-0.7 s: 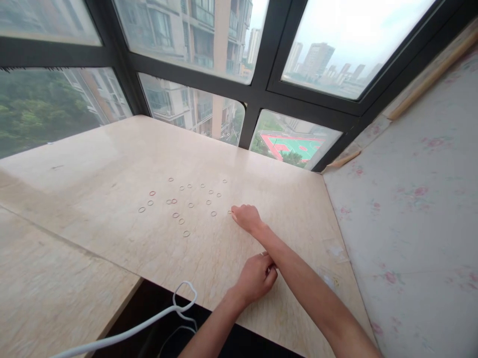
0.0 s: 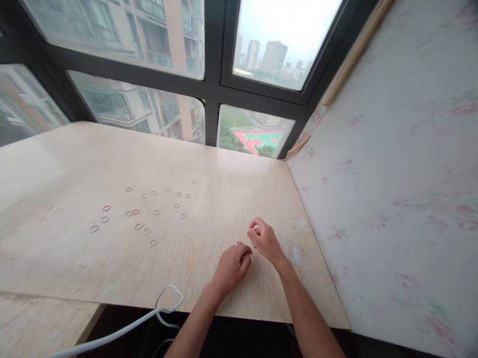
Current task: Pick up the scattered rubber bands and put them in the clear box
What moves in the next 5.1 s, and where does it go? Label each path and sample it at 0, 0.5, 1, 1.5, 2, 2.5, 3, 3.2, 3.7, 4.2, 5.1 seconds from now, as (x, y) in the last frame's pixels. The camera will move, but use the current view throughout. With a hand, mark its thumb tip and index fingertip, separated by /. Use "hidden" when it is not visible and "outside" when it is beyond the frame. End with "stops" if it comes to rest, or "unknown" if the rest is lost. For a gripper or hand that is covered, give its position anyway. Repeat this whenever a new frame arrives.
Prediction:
yellow rubber band: (256, 232) (306, 251) (306, 250) hidden hidden hidden hidden hidden hidden hidden hidden
yellow rubber band: (177, 205) (177, 205) (177, 205) (177, 205) (177, 205) (177, 205) (177, 206) (179, 209) (217, 211) (295, 243) hidden
left hand: (246, 256)/(252, 257) (249, 255)/(254, 257) (250, 254)/(254, 256) (249, 255)/(254, 257) (233, 241)/(238, 243) (171, 207)/(173, 202) (175, 207)/(175, 211) (176, 211)/(175, 214) (216, 213)/(213, 216) (295, 243)/(293, 244) (247, 236)/(248, 238)
right hand: (252, 232)/(249, 231) (309, 254)/(308, 257) (314, 249)/(309, 250) (279, 269)/(274, 269) (284, 268)/(278, 268) (282, 271)/(278, 270) (282, 271)/(277, 270) (282, 271)/(277, 270) (284, 269)/(277, 269) (285, 267)/(277, 269) (278, 264)/(270, 267)

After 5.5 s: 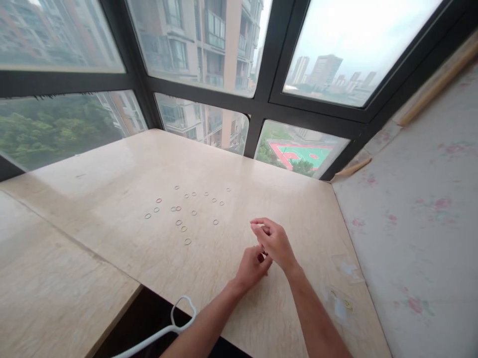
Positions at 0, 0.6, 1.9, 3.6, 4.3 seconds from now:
yellow rubber band: (221, 203) (222, 203) (348, 298) hidden hidden
yellow rubber band: (214, 200) (214, 200) (214, 200) (215, 199) (241, 206)
left hand: (271, 257)/(274, 263) (269, 258)/(271, 264) (274, 256)/(276, 257) (214, 200)/(215, 201) (241, 205)/(238, 208)
right hand: (254, 224)/(250, 226) (223, 202)/(225, 204) (352, 295)/(352, 299) (297, 312)/(289, 306) (301, 309)/(292, 307)

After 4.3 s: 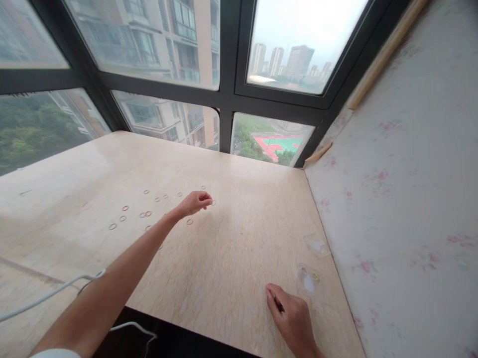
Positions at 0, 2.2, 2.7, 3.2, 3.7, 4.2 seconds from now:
yellow rubber band: (203, 187) (203, 187) (204, 187) (212, 197) (253, 216) (318, 269)
right hand: (271, 292)/(266, 291) (209, 192)/(208, 191) (200, 187)/(205, 188) (215, 198)/(214, 197) (250, 213)/(255, 216) (316, 266)/(321, 276)

